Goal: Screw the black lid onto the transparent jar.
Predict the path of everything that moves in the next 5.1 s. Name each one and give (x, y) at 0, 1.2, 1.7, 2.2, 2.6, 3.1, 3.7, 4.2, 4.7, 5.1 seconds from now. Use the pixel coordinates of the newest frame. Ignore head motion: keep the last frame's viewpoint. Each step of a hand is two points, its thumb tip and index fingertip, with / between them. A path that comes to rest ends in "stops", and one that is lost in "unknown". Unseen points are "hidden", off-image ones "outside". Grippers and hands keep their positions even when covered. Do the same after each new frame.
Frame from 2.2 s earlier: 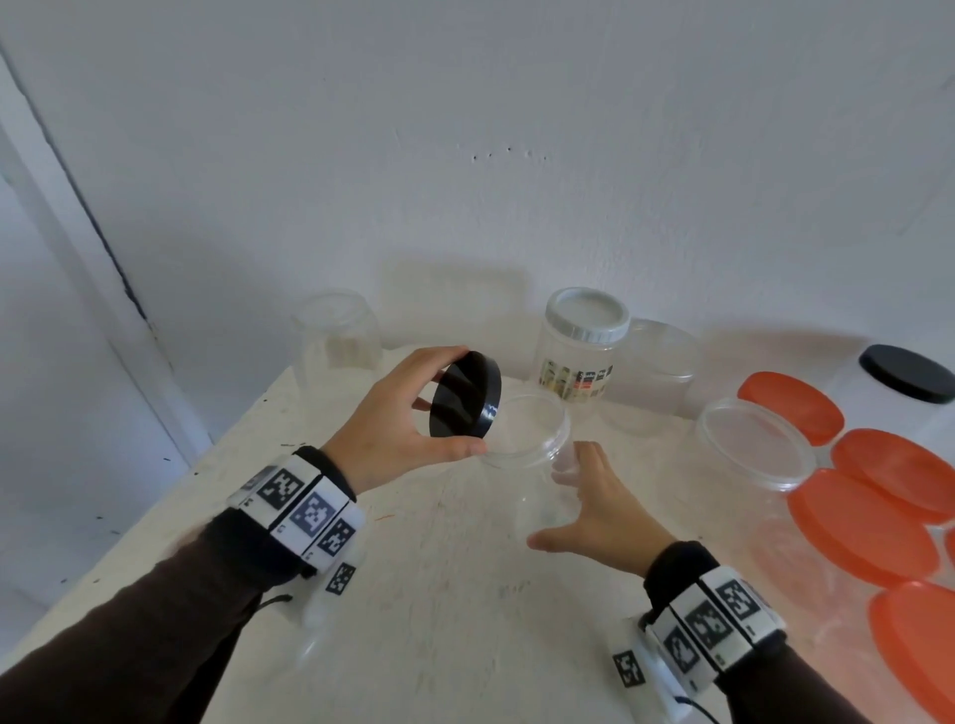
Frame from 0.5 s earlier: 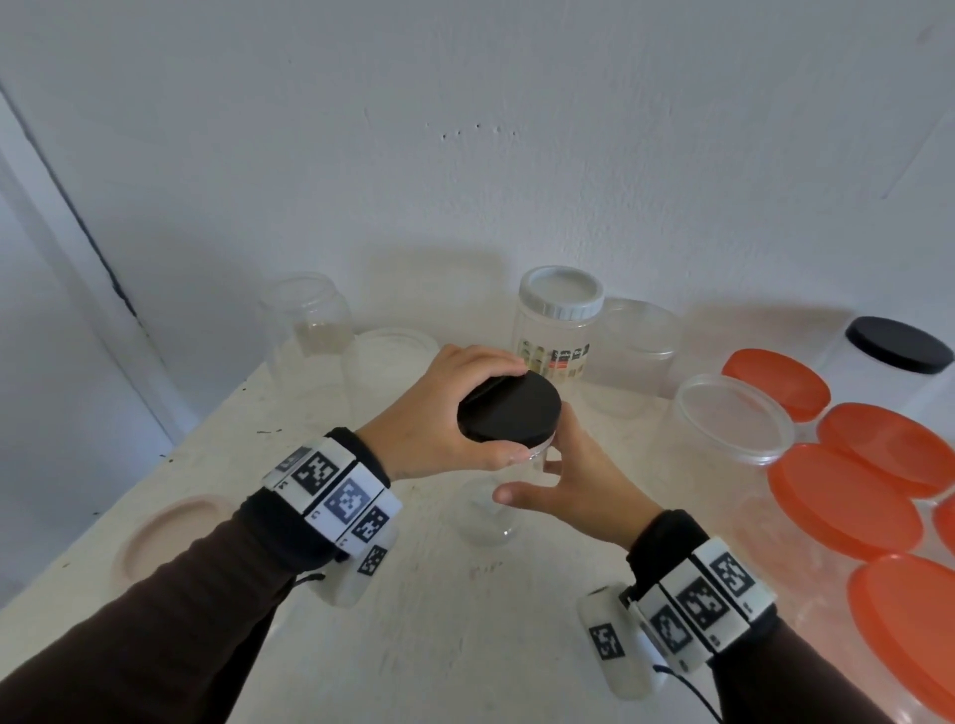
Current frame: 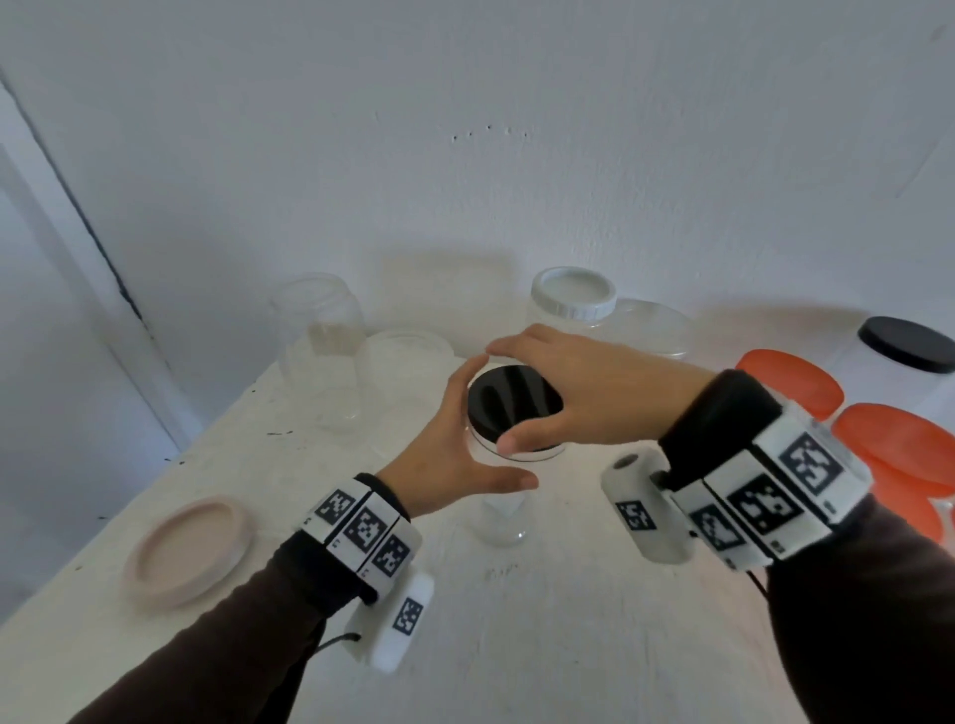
black lid: (515, 406) (513, 418) (513, 422) (517, 423) (520, 424) (525, 429) (519, 431) (524, 437) stops
slim transparent jar: (506, 485) (509, 498) (508, 502) (513, 502) (514, 505) (517, 508) (515, 510) (518, 515) stops
left hand: (537, 484)/(491, 353) (547, 492)/(531, 402) (546, 489)/(529, 393) (544, 489)/(529, 397) (549, 494)/(531, 397) (552, 494)/(535, 400) (552, 496)/(532, 403) (551, 500)/(533, 408) (557, 503)/(540, 411) (562, 505)/(543, 407)
right hand: (483, 438)/(471, 336) (515, 470)/(462, 398) (491, 471)/(475, 391) (461, 450)/(511, 395) (497, 471)/(479, 395) (532, 483)/(467, 400) (512, 478)/(469, 403) (520, 488)/(465, 409) (536, 491)/(471, 408) (516, 493)/(475, 401)

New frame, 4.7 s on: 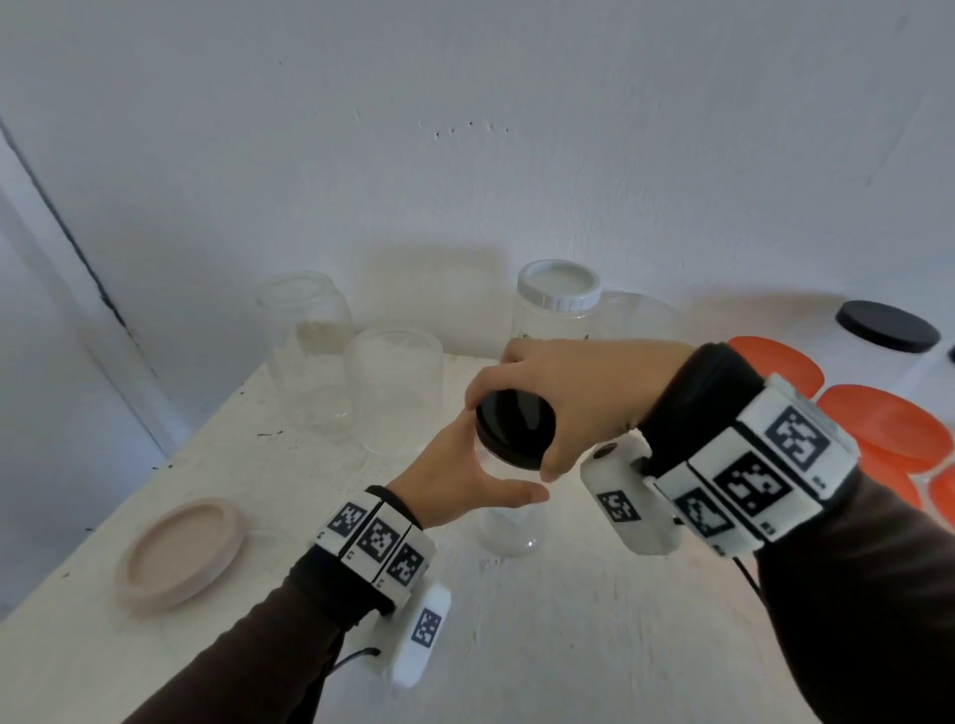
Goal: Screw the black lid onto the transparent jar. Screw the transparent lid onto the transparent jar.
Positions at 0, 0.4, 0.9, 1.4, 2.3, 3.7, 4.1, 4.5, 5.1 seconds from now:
black lid: (516, 425) (519, 426) (516, 424) (511, 421) (717, 517) outside outside outside outside
slim transparent jar: (512, 505) (514, 505) (513, 503) (512, 504) (687, 610) outside outside outside outside
left hand: (547, 489)/(529, 400) (553, 491)/(532, 396) (555, 489)/(531, 393) (548, 483)/(528, 401) (684, 588)/(701, 482) outside outside outside outside
right hand: (526, 477)/(459, 397) (506, 479)/(464, 391) (482, 462)/(455, 385) (471, 443)/(459, 377) (673, 564)/(651, 443) outside outside outside outside

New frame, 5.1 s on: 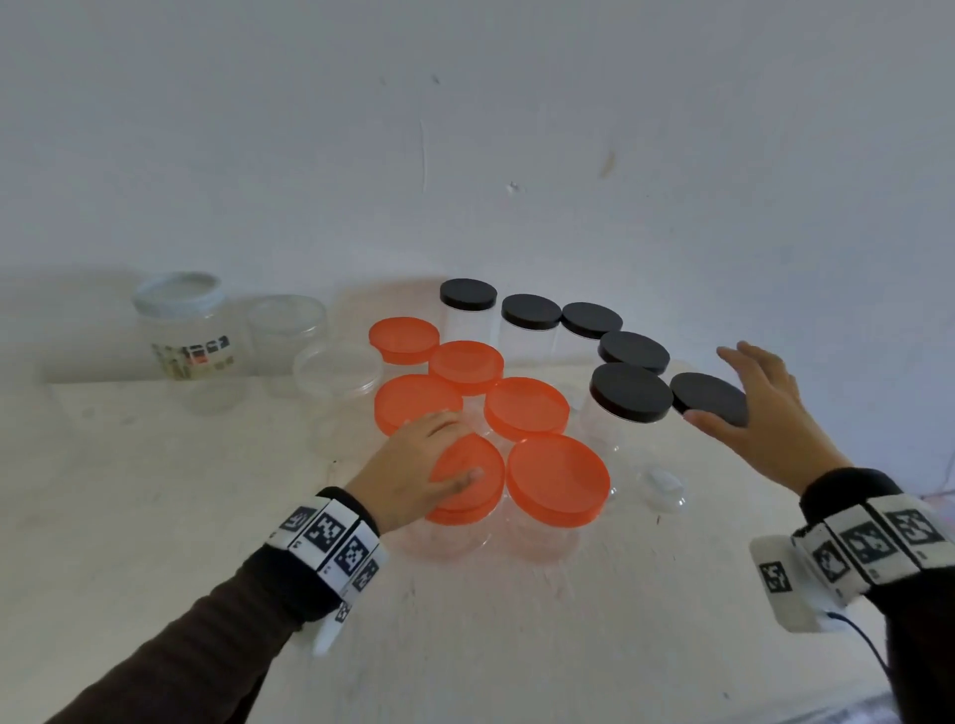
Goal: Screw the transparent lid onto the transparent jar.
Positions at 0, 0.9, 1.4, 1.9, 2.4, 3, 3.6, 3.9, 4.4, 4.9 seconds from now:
wide transparent jar: outside outside outside outside (5, 444) outside (8, 431) (13, 444) outside (16, 487)
left hand: (484, 470)/(481, 423) outside outside outside outside outside outside outside outside outside
right hand: (687, 415)/(716, 351) outside outside outside outside outside outside/(4, 368) outside/(32, 399) outside/(3, 423) outside/(20, 432)

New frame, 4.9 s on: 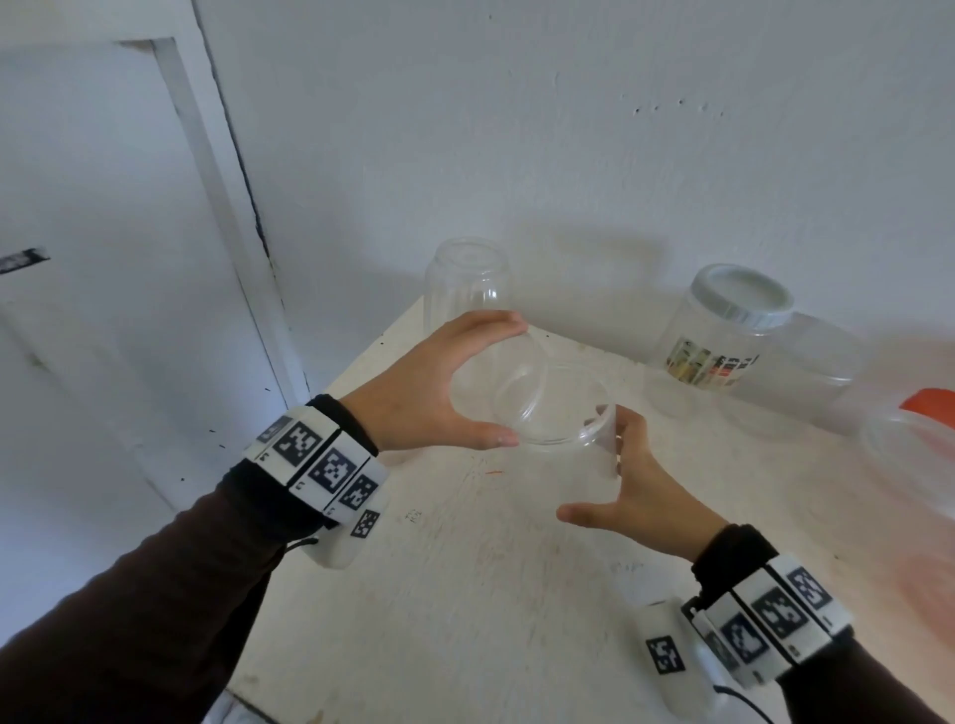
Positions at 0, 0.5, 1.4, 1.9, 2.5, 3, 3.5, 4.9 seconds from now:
transparent lid: (497, 379) (558, 426) (577, 433) (551, 422) (541, 420) (544, 426) (541, 432) (599, 424)
wide transparent jar: (567, 452) (565, 471) (563, 479) (537, 471) (534, 473) (534, 474) (534, 476) (579, 476)
left hand: (521, 433)/(530, 322) (566, 477)/(592, 379) (587, 485)/(617, 387) (531, 482)/(529, 373) (542, 486)/(538, 378) (545, 487)/(542, 381) (542, 490)/(543, 388) (565, 463)/(564, 389)
right hand: (549, 509)/(592, 407) (545, 506)/(571, 412) (544, 511)/(568, 401) (539, 478)/(518, 363) (531, 474)/(497, 376) (530, 473)/(493, 376) (538, 479)/(481, 387) (582, 478)/(561, 393)

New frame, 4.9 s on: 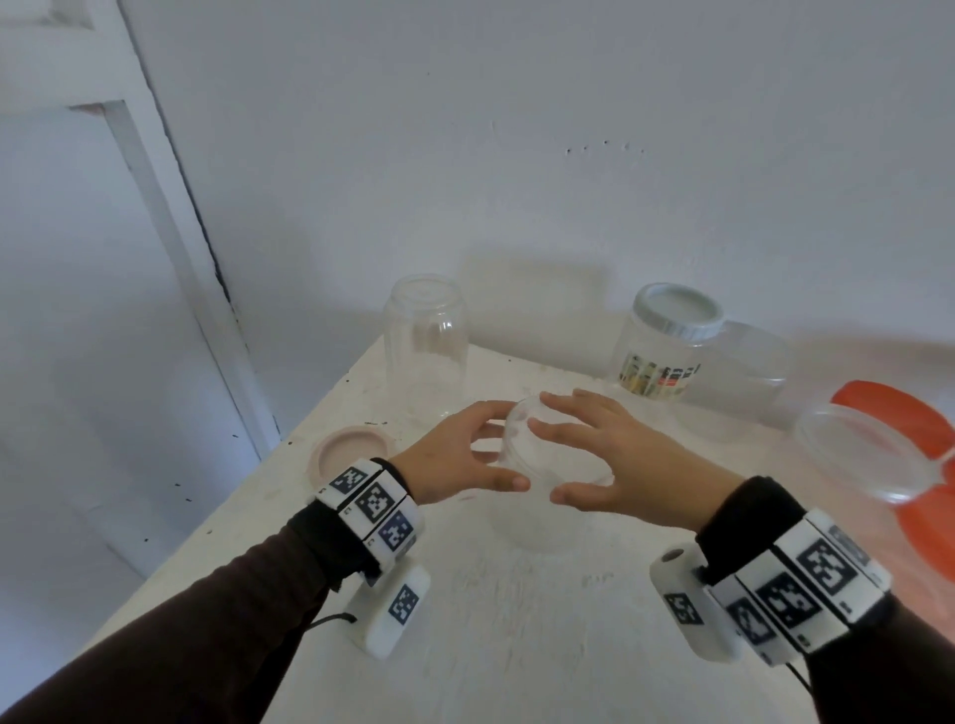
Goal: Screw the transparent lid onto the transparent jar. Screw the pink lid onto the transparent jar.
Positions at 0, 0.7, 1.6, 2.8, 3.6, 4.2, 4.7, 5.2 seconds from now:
transparent lid: (557, 440) (741, 414) stops
wide transparent jar: (543, 493) (719, 456) stops
pink lid: (351, 455) (351, 455) hidden (362, 468) (365, 482) (371, 438) (388, 358) (484, 356)
tall transparent jar with small label: (425, 351) (425, 351) (425, 351) (420, 365) (458, 409) (470, 389) (490, 395) (526, 417)
left hand: (528, 481)/(523, 410) (724, 444)/(707, 389) (515, 461)/(523, 452) (369, 520)/(376, 428) (376, 521)/(379, 435) (388, 478)/(376, 394) (417, 391)/(394, 314) (507, 394)/(485, 308)
right hand: (543, 494)/(518, 415) (728, 454)/(727, 409) (635, 396)/(643, 348) (418, 368)/(397, 295) (491, 442)/(497, 353) (473, 454)/(517, 390) (482, 465)/(523, 398) (498, 472)/(539, 398)

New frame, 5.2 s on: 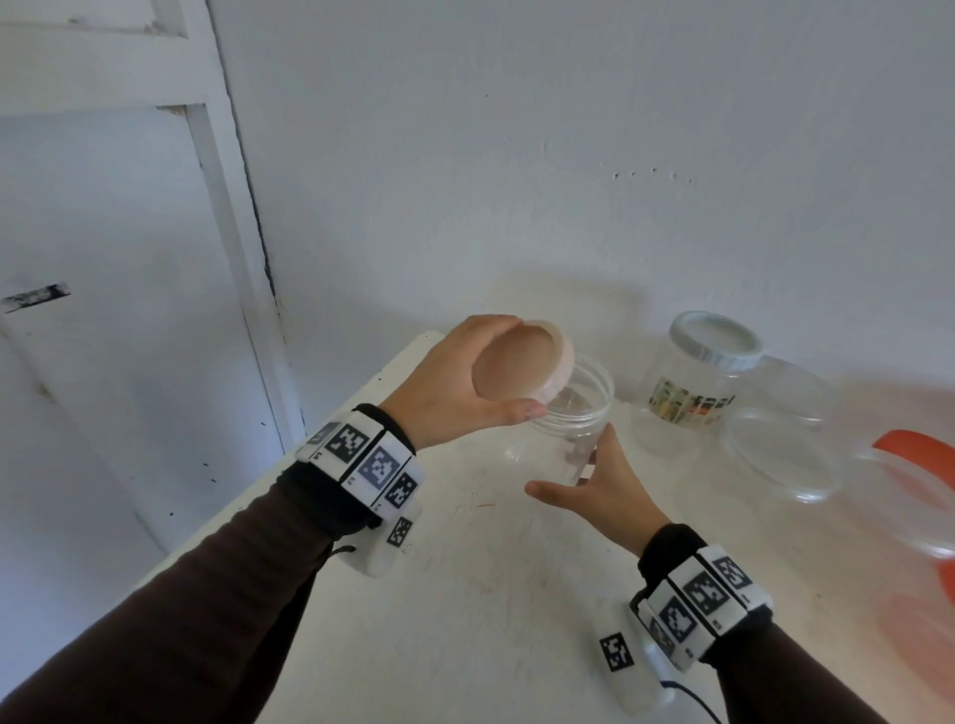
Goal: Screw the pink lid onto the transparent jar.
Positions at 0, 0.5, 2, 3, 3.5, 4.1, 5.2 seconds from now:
pink lid: (522, 364) (557, 374) (531, 380) (536, 382) (542, 381) (546, 386) (548, 386)
tall transparent jar with small label: (555, 430) (542, 443) (514, 447) (519, 449) (522, 451) stops
left hand: (543, 402)/(527, 318) (574, 417)/(564, 335) (549, 455)/(522, 359) (553, 463)/(530, 358) stops
right hand: (523, 481)/(570, 413) (513, 482)/(555, 410) (543, 433)/(482, 352) (554, 434)/(485, 365) (525, 426)/(499, 341) (535, 425)/(493, 362) (507, 408)/(493, 345)

